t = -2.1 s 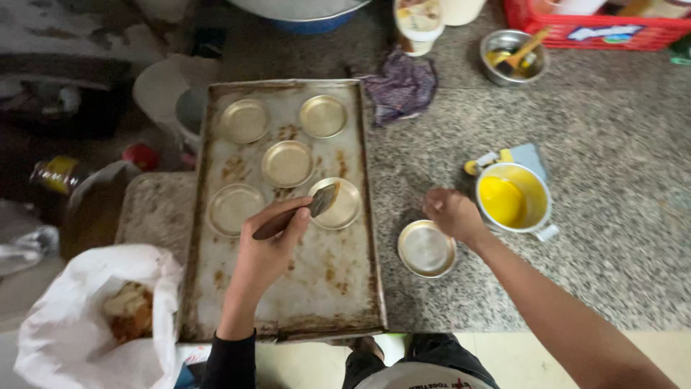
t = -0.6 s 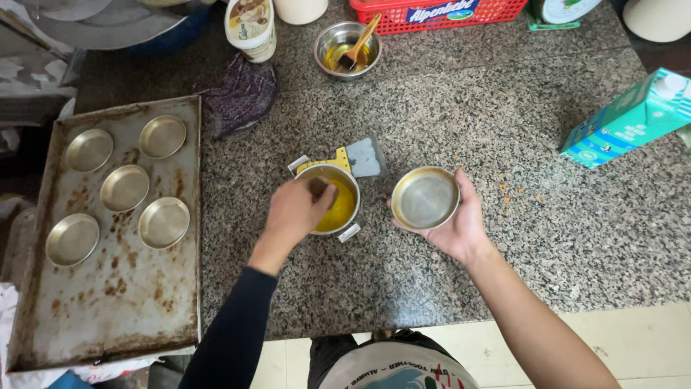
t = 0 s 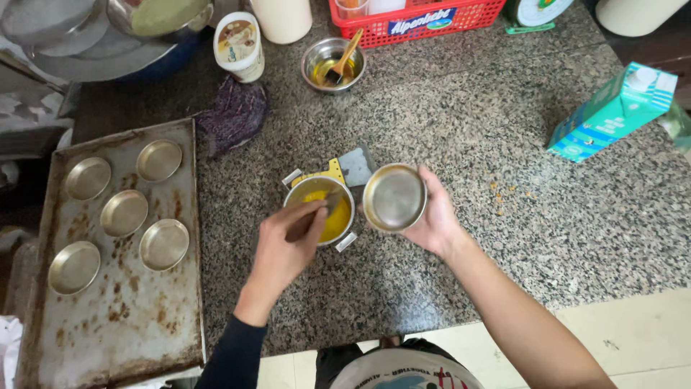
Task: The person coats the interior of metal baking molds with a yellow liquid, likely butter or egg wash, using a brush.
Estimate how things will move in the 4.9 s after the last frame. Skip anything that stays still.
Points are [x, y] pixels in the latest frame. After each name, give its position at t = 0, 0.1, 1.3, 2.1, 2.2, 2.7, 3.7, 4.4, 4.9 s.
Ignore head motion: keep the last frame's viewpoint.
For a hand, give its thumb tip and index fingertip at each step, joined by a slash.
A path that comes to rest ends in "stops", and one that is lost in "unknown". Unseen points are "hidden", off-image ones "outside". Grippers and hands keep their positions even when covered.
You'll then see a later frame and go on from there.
pastry brush with dark wooden handle: [313, 216] [347, 229] [408, 209] [406, 256] [387, 213] [383, 215] [381, 234] [379, 212] [300, 197]
round metal baking mold: [395, 198] [386, 203] [412, 185] [412, 197] [419, 198] [412, 194] [406, 195] [397, 200] [418, 196]
left hand: [322, 214]/[321, 201] [357, 233]/[364, 210] [417, 207]/[418, 190] [412, 259]/[428, 238] [394, 236]/[416, 213] [403, 229]/[416, 207] [391, 245]/[403, 228] [396, 222]/[405, 199] [313, 191]/[313, 194]
right hand: [424, 164]/[382, 172] [415, 166]/[373, 177] [455, 153]/[405, 145] [435, 151]/[383, 165] [440, 150]/[385, 163] [437, 148]/[383, 160] [429, 152]/[386, 165] [413, 159]/[378, 175] [452, 161]/[409, 172]

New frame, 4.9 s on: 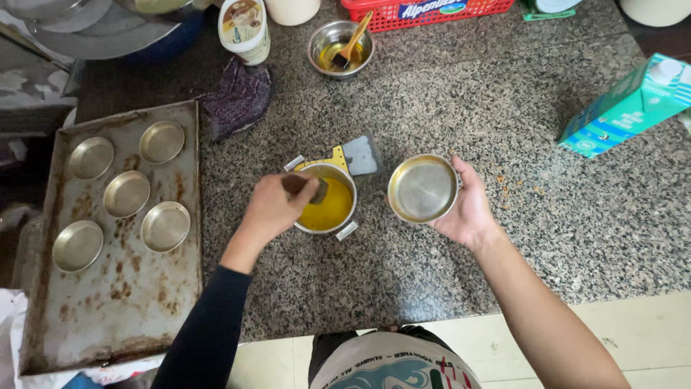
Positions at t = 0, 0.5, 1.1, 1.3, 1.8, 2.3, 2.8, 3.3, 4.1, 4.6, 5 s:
pastry brush with dark wooden handle: [303, 187] [317, 189] [308, 205] [358, 209] [381, 214] [389, 221] [379, 232] [360, 194] [371, 218] [350, 202] [357, 207]
round metal baking mold: [423, 189] [421, 196] [406, 192] [402, 197] [417, 200] [423, 196] [417, 193] [410, 186] [399, 195] [396, 202] [389, 213]
left hand: [316, 182]/[316, 185] [330, 187]/[324, 194] [321, 206]/[323, 194] [357, 230]/[371, 205] [374, 228]/[390, 203] [386, 227]/[400, 213] [392, 234]/[397, 223] [376, 200]/[380, 180] [379, 236]/[385, 220] [373, 210]/[382, 187] [378, 215]/[387, 186]
right hand: [459, 154]/[414, 164] [453, 163]/[405, 172] [434, 158]/[395, 169] [425, 155]/[384, 169] [433, 152]/[390, 158] [435, 150]/[392, 147] [435, 149]/[389, 138] [445, 142]/[388, 145] [430, 145]/[380, 146] [427, 148]/[376, 148] [419, 152]/[369, 154]

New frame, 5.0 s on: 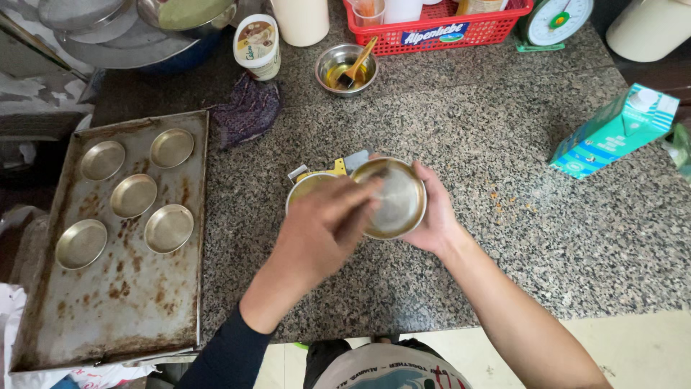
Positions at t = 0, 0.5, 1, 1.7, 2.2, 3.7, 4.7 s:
pastry brush with dark wooden handle: [358, 205] [361, 238] [344, 269] [119, 309] outside [101, 269] [344, 226]
round metal baking mold: [388, 198] [392, 201] [353, 206] [188, 261] [127, 295] [115, 287] [115, 287]
left hand: [378, 213]/[387, 187] [378, 244]/[388, 224] [350, 270]/[358, 244] [99, 326]/[105, 301] outside [82, 280]/[96, 261] [293, 197]/[287, 191]
right hand: [418, 162]/[371, 163] [420, 159]/[372, 160] [378, 162]/[334, 164] [207, 215]/[184, 233] [156, 263]/[152, 277] [242, 223]/[250, 231] [375, 221]/[371, 228]

